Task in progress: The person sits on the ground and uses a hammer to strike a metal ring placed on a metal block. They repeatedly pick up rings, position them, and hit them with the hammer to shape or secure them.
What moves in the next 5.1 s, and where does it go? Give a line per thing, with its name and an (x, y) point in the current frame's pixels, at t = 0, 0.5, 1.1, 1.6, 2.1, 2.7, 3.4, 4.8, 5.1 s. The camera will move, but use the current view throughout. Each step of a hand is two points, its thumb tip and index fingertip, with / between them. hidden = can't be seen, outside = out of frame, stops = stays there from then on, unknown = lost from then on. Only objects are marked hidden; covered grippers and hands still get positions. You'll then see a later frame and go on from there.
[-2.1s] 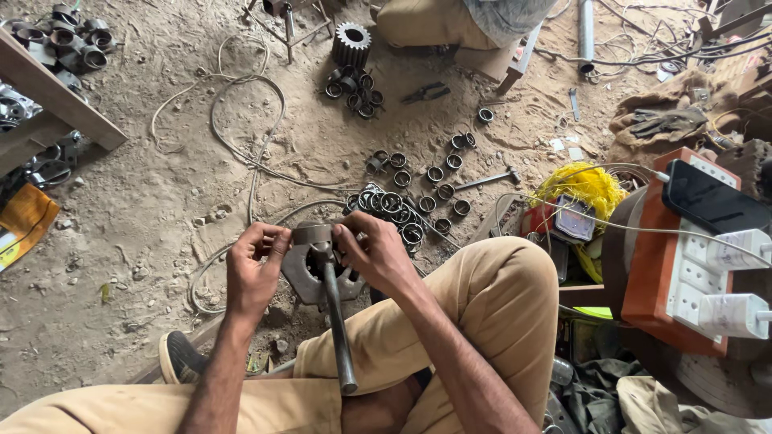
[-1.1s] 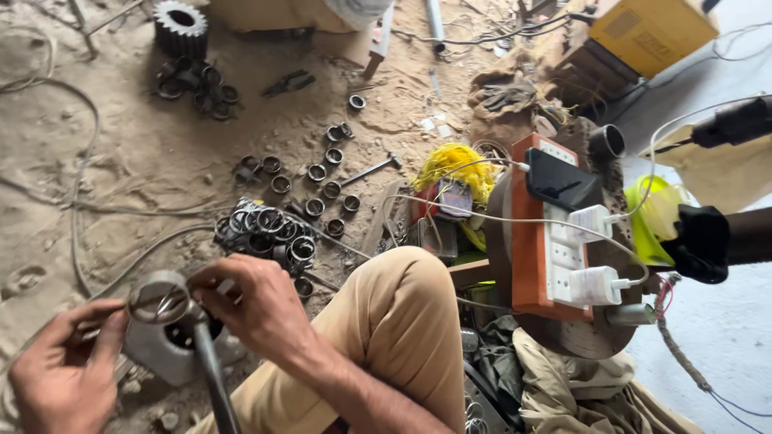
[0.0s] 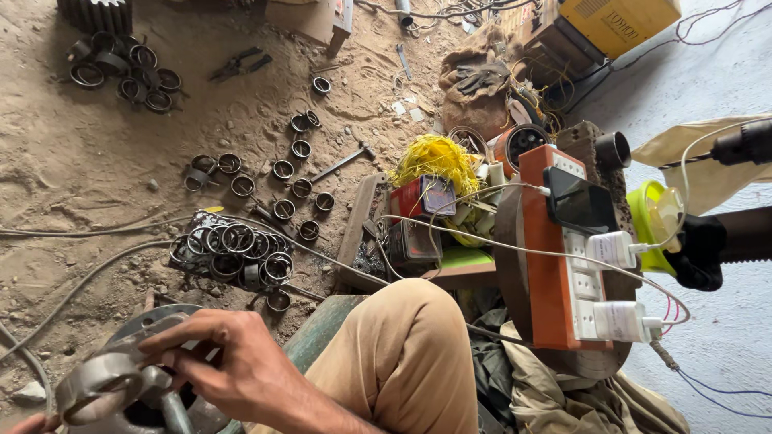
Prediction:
steel ring with cross pins: (99, 386) (106, 397) (138, 336) (146, 300) (162, 291) (155, 290) (165, 287) (160, 296) (160, 301)
left hand: (64, 400)/(58, 387) (107, 387)/(98, 373) (85, 386)/(75, 369) (100, 330)/(97, 317) (120, 316)/(118, 312) (119, 322)/(113, 311) (131, 319)/(125, 307) (134, 313)/(130, 301) (132, 312)/(126, 297)
right hand: (171, 366)/(146, 346) (157, 358)/(161, 363) (194, 322)/(185, 312) (203, 283)/(194, 273) (208, 262)/(208, 272) (208, 280)/(197, 263) (215, 270)/(205, 263) (210, 281)/(208, 272) (208, 285)/(207, 274)

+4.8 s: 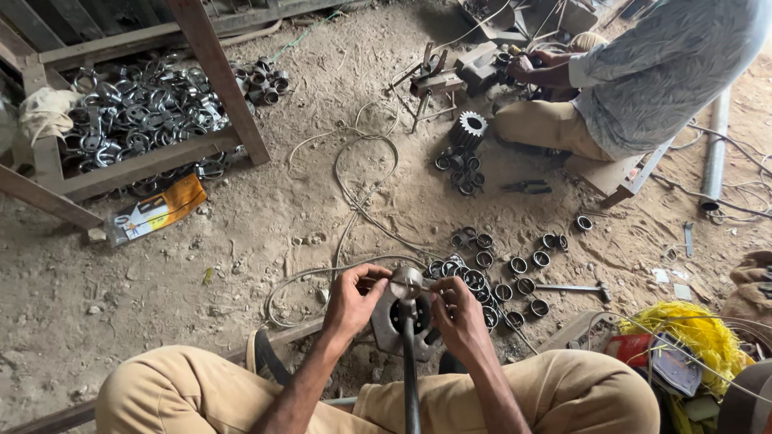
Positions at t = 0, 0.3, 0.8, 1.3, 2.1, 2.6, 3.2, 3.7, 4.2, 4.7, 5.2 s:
steel ring with cross pins: (407, 282) (406, 284) (408, 282) (408, 284) (403, 283) (448, 257) (494, 194) (426, 227) stops
left hand: (385, 284)/(388, 277) (387, 282)/(390, 272) (387, 281)/(388, 273) (387, 283)/(388, 274) (381, 274)/(378, 259) (367, 262)/(367, 254) (366, 275)/(368, 264) (361, 291)/(365, 280) (363, 280)/(363, 270) (364, 286)/(367, 295) (374, 282)/(382, 295)
right hand: (434, 294)/(434, 289) (432, 295)/(434, 290) (433, 293)/(434, 291) (434, 293)/(434, 290) (424, 306)/(423, 297) (455, 285)/(452, 280) (489, 214)/(489, 211) (475, 227)/(478, 225) (490, 238)/(489, 223) (411, 298)/(436, 266) (405, 314)/(424, 267)

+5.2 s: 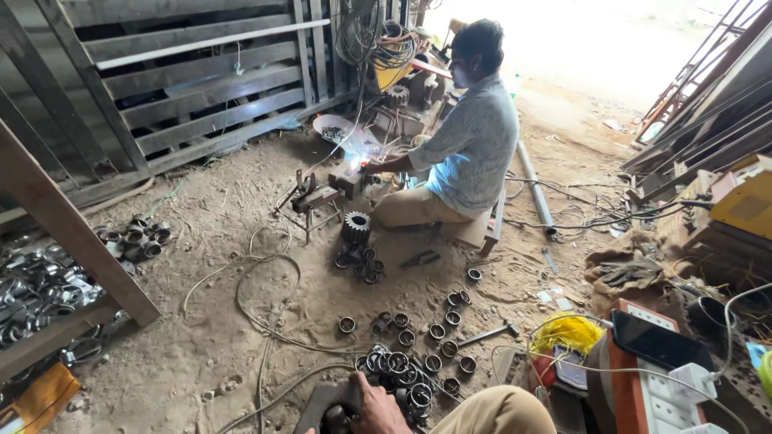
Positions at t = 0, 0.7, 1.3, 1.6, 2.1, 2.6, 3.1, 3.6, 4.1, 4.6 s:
left hand: (311, 402)/(324, 414) (282, 422)/(308, 417) (193, 418)/(194, 418) (169, 418)/(156, 426) (187, 417)/(173, 426) (226, 421)/(222, 420) (242, 413)/(252, 404) (187, 411)/(182, 407) (212, 403)/(217, 398) (232, 396)/(249, 389)
right hand: (351, 422)/(355, 364) (336, 400)/(344, 358) outside outside outside outside outside outside outside outside

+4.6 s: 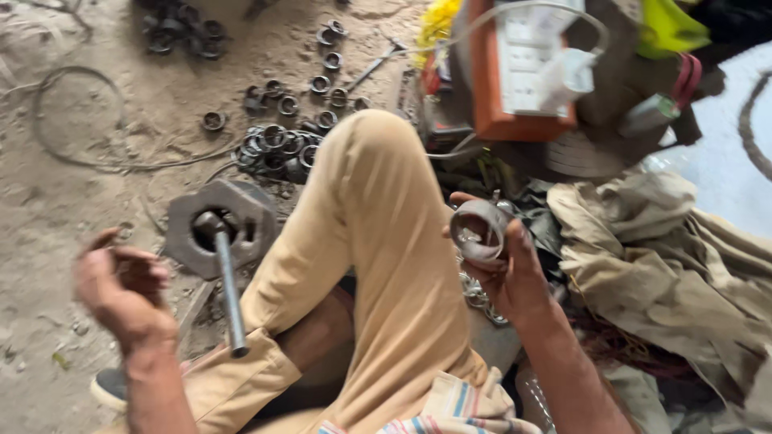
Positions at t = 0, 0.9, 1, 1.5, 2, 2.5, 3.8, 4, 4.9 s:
wide steel ring: (478, 231) (234, 245) (191, 228) (163, 240) (178, 222) (177, 211) (211, 237) (215, 243) (217, 186)
metal-handled hammer: (227, 280) (227, 280) (227, 280) (227, 280) (227, 280) (227, 280) (224, 263) (222, 261) (205, 218)
left hand: (100, 252)/(118, 237) (215, 269)/(231, 229) (172, 242)/(189, 230) (150, 242)/(156, 237) (182, 222)/(168, 216) (178, 214)/(171, 205) (203, 220)/(211, 233) (200, 226)/(204, 240) (242, 191)/(181, 178)
right hand: (510, 224)/(457, 198) (367, 236)/(354, 194) (468, 197)/(455, 177) (506, 209)/(510, 197) unknown

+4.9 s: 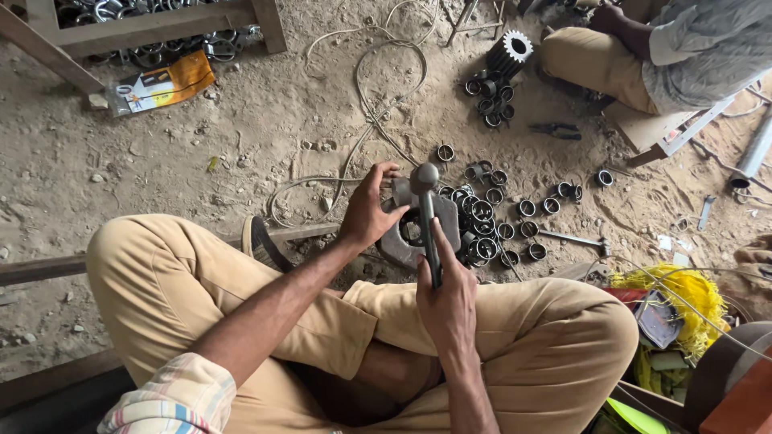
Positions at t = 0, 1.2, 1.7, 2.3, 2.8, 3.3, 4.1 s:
metal-handled hammer: (428, 229) (460, 217) (452, 230) (449, 232) (442, 233) (510, 184) (492, 237)
left hand: (411, 211)/(396, 166) (409, 213)/(383, 165) (408, 206)/(390, 160) (407, 195)/(385, 173) (410, 201)/(399, 169) stops
right hand: (422, 257)/(441, 215) (444, 254)/(469, 208) (436, 259)/(464, 222) (437, 257)/(455, 223) (431, 261)/(450, 223) (470, 255)/(508, 213) (477, 255)/(500, 224)

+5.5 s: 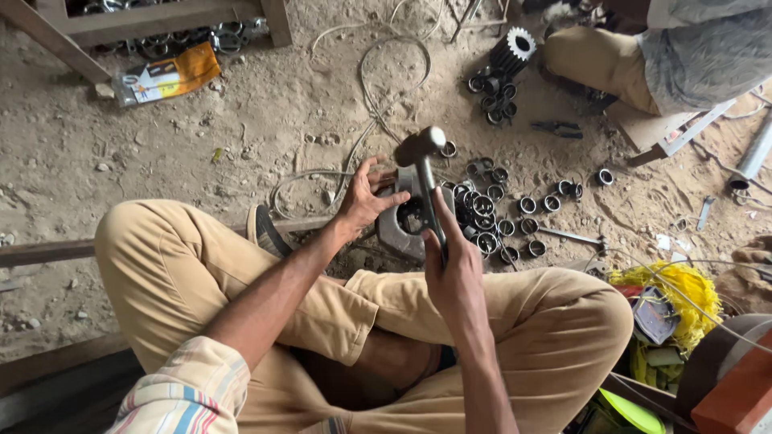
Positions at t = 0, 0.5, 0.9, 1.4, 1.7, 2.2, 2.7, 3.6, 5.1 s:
wide steel ring: (407, 182) (358, 176) (359, 185) (352, 187) (346, 192) (357, 156) (368, 164) (333, 153) (394, 199)
metal-handled hammer: (429, 199) (463, 233) (461, 235) (462, 234) (463, 234) (458, 232) (454, 232) (451, 238) (444, 239)
left hand: (409, 197)/(384, 152) (370, 173)/(358, 163) (373, 178)/(370, 187) (365, 184)/(347, 177) (361, 188)/(339, 180) (365, 147)/(356, 138) (380, 165)/(368, 145) (345, 152)/(329, 142) (372, 177)/(412, 184)
right hand: (428, 235)/(440, 190) (454, 243)/(473, 217) (454, 242)/(472, 221) (452, 241)/(470, 219) (453, 242)/(471, 219) (449, 237)/(468, 214) (444, 237)/(465, 216) (452, 260)/(435, 250) (440, 238)/(434, 244)

